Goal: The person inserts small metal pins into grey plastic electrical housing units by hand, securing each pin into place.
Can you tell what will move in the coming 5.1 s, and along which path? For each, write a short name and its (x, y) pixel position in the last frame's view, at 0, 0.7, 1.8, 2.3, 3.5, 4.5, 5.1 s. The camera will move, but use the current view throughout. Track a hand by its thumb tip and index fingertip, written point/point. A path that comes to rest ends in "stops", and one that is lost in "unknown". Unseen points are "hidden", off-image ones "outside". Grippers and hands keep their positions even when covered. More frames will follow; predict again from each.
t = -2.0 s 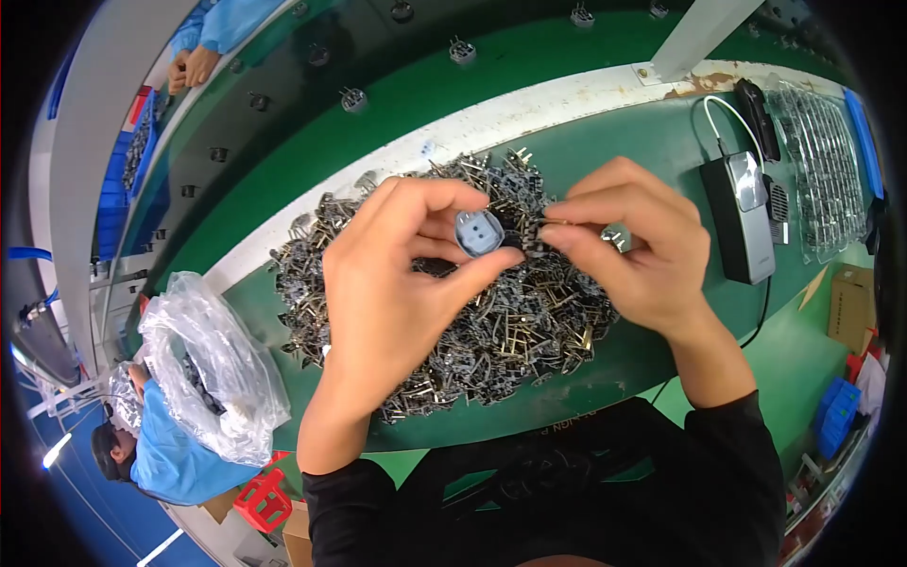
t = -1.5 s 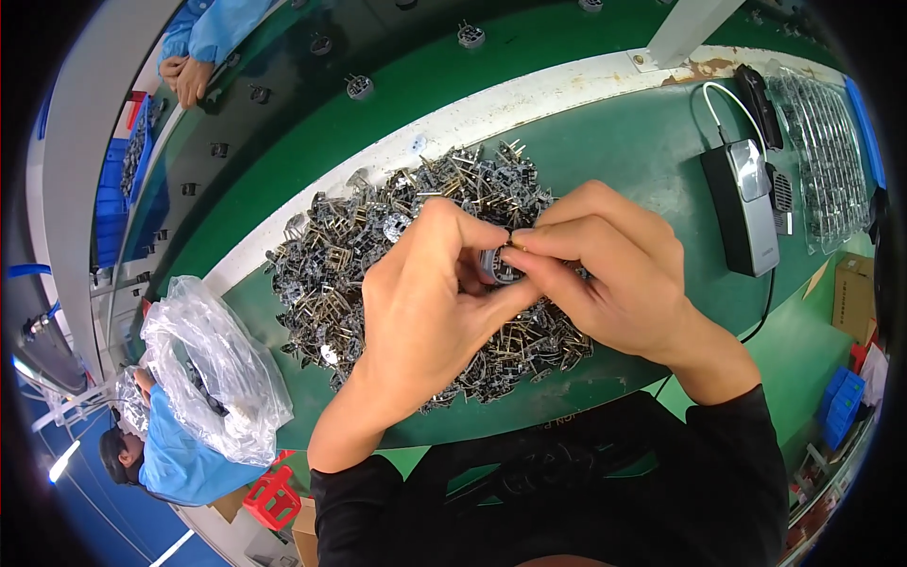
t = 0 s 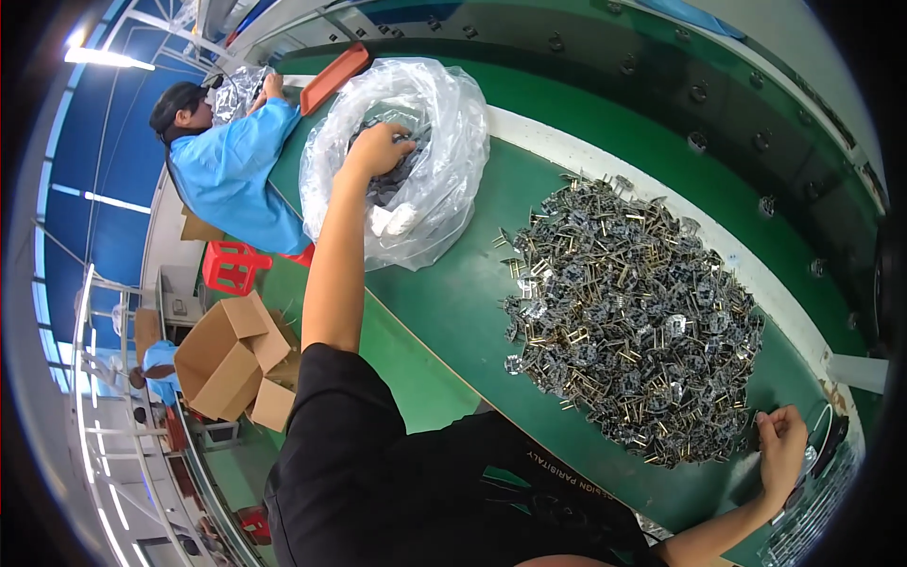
grey plastic housing: hidden (547, 186) (646, 265) (636, 120) (688, 145) stops
grey plastic housing: hidden hidden hidden hidden hidden (737, 332) (731, 365)
grey plastic housing: hidden hidden hidden hidden hidden (716, 313) (728, 348)
metal pin insert: (758, 417) (762, 397) hidden hidden hidden hidden hidden
metal pin insert: hidden hidden hidden hidden (780, 374) (758, 392) (752, 373)
left hand: (409, 144)/(404, 133) (588, 231)/(601, 156) (708, 287)/(719, 274) (633, 115)/(620, 108) (431, 141)/(428, 129) (719, 332)/(735, 299) (734, 372)/(749, 349)
right hand: (763, 419)/(768, 429) (770, 395)/(779, 396) (731, 421)/(753, 403) (750, 439)/(765, 423) (785, 379)/(789, 366) (751, 396)/(772, 389) (745, 395)/(768, 382)

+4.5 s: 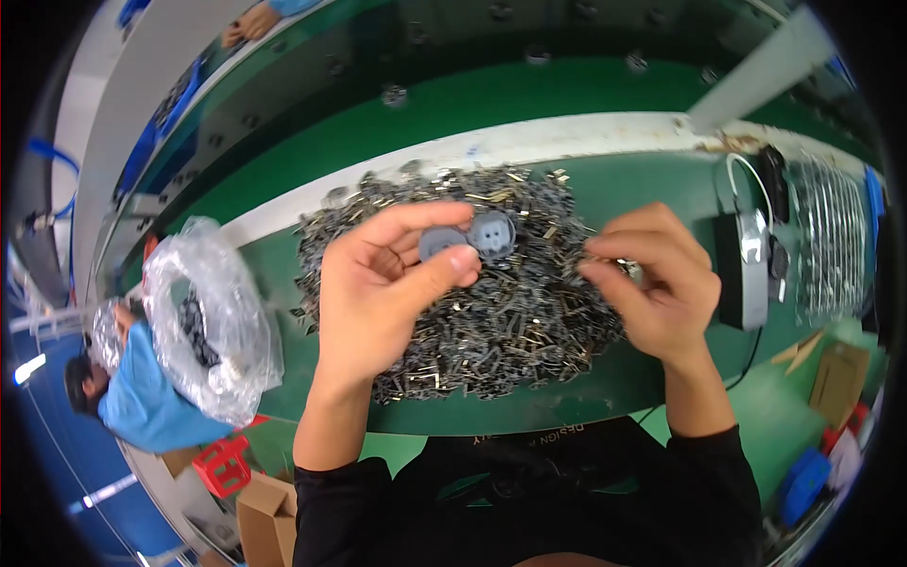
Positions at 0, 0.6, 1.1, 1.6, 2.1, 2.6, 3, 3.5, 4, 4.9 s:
grey plastic housing: (492, 234) (517, 258) (347, 116) (469, 75) stops
grey plastic housing: (442, 245) (494, 255) (369, 181) (293, 141) (372, 175) (503, 252) (535, 265) (542, 261) (473, 163) (359, 107)
metal pin insert: (585, 255) (547, 252) hidden hidden hidden hidden hidden hidden hidden hidden
metal pin insert: hidden hidden hidden (614, 246) (636, 198) (573, 240) (555, 264) (566, 261) hidden hidden
left hand: (461, 257)/(458, 210) (534, 264)/(533, 229) (333, 115)/(333, 112) (298, 142)/(298, 118) (369, 201)/(366, 147) (528, 284)/(525, 214) (559, 292)/(566, 230) (561, 290)/(581, 223) (464, 161)/(473, 132) (178, 289)/(179, 286)
right hand: (587, 263)/(595, 242) (574, 270)/(573, 245) (633, 277)/(628, 261) (629, 246)/(631, 235) (643, 211)/(647, 199) (591, 246)/(594, 229) (573, 268)/(576, 253) (578, 268)/(589, 252) (623, 224)/(620, 189) (613, 184)/(619, 172)

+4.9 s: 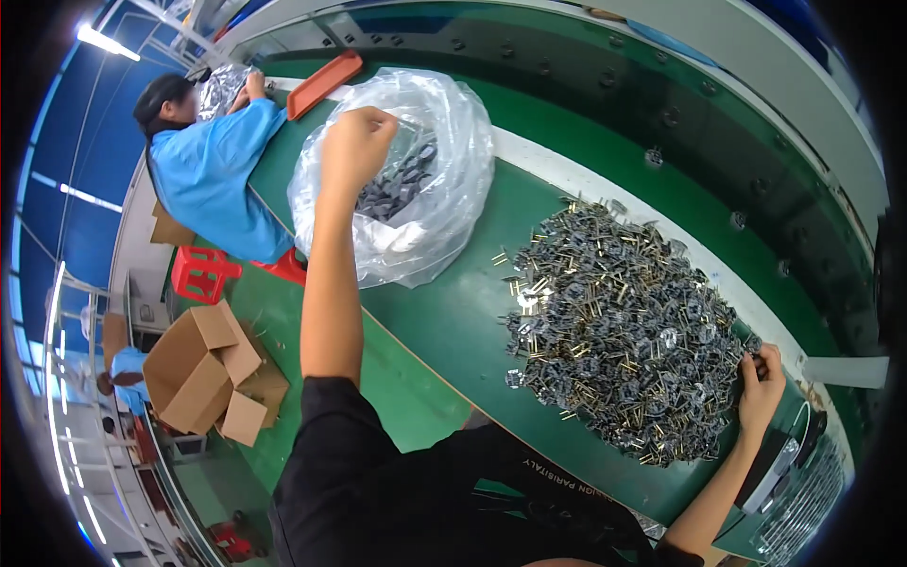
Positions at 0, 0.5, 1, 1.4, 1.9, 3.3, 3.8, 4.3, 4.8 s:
grey plastic housing: hidden hidden (700, 312) (740, 377) (728, 384) (733, 219) stops
grey plastic housing: hidden hidden (604, 246) (650, 334) (650, 358) hidden (653, 302) (668, 384) (662, 363)
metal pin insert: hidden hidden (748, 360) (751, 376) (726, 386) hidden hidden hidden hidden
metal pin insert: hidden hidden hidden hidden hidden (732, 368) (732, 381) (730, 393) (721, 382)
left hand: (396, 120)/(393, 118) (386, 132)/(385, 118) (656, 302)/(676, 257) (706, 389)/(733, 358) (697, 392)/(724, 366) (649, 150)/(639, 152) (699, 329)/(716, 295) (703, 401)/(728, 371) (706, 374)/(728, 351)
right hand: (745, 361)/(753, 357) (737, 369)/(740, 355) (752, 367)/(760, 358) (740, 390)/(753, 390) (723, 400)/(742, 392) (741, 370)/(746, 364) (736, 383)/(745, 375) (728, 397)/(745, 394) (728, 388)/(741, 380)

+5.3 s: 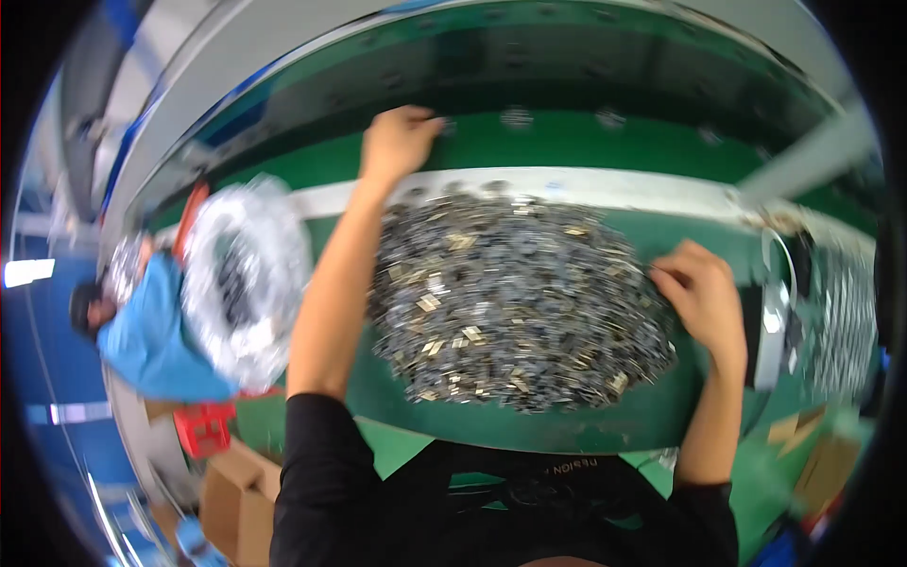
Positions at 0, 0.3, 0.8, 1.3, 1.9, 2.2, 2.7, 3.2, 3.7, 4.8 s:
grey plastic housing: (445, 126) (501, 115) stops
grey plastic housing: hidden hidden hidden hidden (576, 291) (630, 290) (593, 256) (470, 124) (596, 135) (596, 135)
grey plastic housing: hidden hidden hidden hidden (516, 268) (570, 280) (530, 246) (493, 191) (457, 143) (569, 291)
metal pin insert: hidden hidden hidden hidden hidden hidden hidden hidden (676, 313) (697, 272)
left hand: (430, 125)/(422, 116) (252, 224)/(245, 216) (270, 279)/(266, 259) (254, 265)/(247, 254) (551, 283)/(542, 254) (617, 288)/(594, 285) (571, 260)/(575, 235) (463, 119)/(458, 120) (476, 155)/(472, 124) (600, 318)/(577, 266)
right hand: (664, 274)/(664, 262) (694, 256)/(693, 244) (686, 243)/(687, 227) (685, 245)/(685, 233) (618, 324)/(634, 306) (635, 316)/(653, 301) (646, 294)/(651, 264) (665, 302)/(662, 288) (675, 319)/(673, 306) (692, 280)/(703, 256)

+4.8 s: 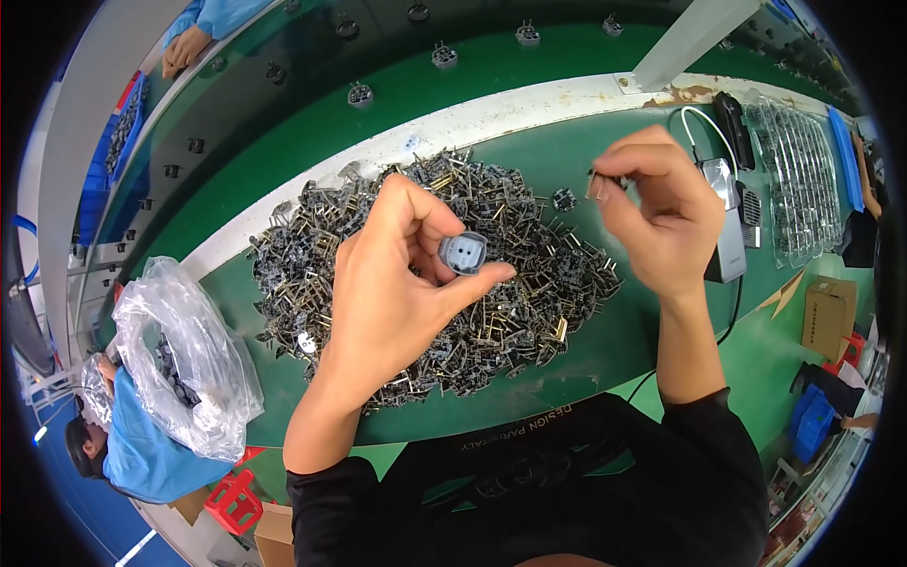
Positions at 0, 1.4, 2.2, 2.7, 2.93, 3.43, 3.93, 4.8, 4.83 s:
grey plastic housing: (462, 252) (502, 275) (410, 111) (379, 61) stops
grey plastic housing: hidden hidden hidden hidden hidden (399, 283) (507, 279) (469, 275) (467, 272)
metal pin insert: (595, 183) (508, 276) hidden hidden hidden hidden hidden hidden hidden
metal pin insert: hidden hidden hidden hidden hidden (545, 223) (512, 281) (489, 264) (490, 261)
left hand: (499, 274)/(443, 231) (525, 299)/(490, 247) (289, 95)/(285, 95) (198, 345)/(194, 355) (195, 350)/(185, 349) (350, 358)/(290, 305) (480, 313)/(464, 244) (483, 305)/(471, 240) (478, 301)/(465, 236)
right hand: (595, 192)/(595, 161) (511, 272)/(520, 258) (600, 212)/(578, 189) (606, 181)/(594, 157) (599, 171)/(595, 160) (548, 230)/(547, 209) (527, 278)/(529, 261) (513, 267)/(523, 251) (514, 262)/(521, 245)

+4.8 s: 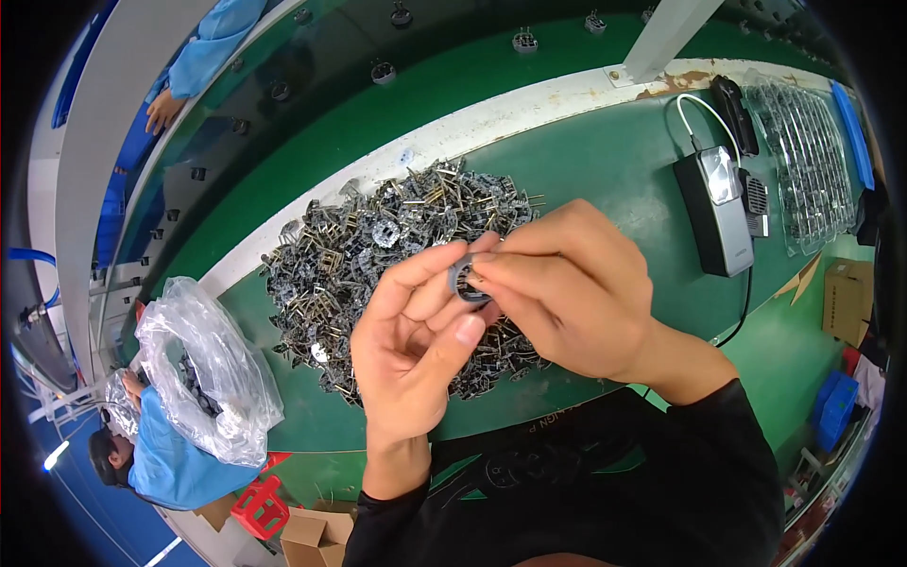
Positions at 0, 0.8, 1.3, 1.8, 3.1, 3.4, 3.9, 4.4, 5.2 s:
grey plastic housing: (471, 279) (403, 136) (377, 84) stops
grey plastic housing: hidden hidden hidden hidden (360, 308) (477, 288) (483, 283) (381, 182) (344, 104)
grey plastic housing: hidden hidden hidden hidden (331, 346) (433, 311) (445, 300) (328, 192) (297, 130)
metal pin insert: hidden hidden hidden hidden (521, 246) (500, 287) (488, 283) hidden hidden
left hand: (467, 315)/(450, 253) (246, 197)/(243, 197) (223, 349)/(223, 339) (213, 330)/(200, 325) (381, 341)/(338, 279) (469, 326)/(463, 264) (479, 318)/(480, 252) (372, 185)/(378, 157) (281, 127)/(296, 114)
right hand: (501, 275)/(502, 260) (554, 197)/(550, 189) (605, 131)/(595, 120) (595, 132)/(586, 119) (534, 255)/(529, 237) (514, 285)/(512, 270) (507, 274)/(507, 261) (564, 198)/(555, 173) (593, 216)/(559, 196)

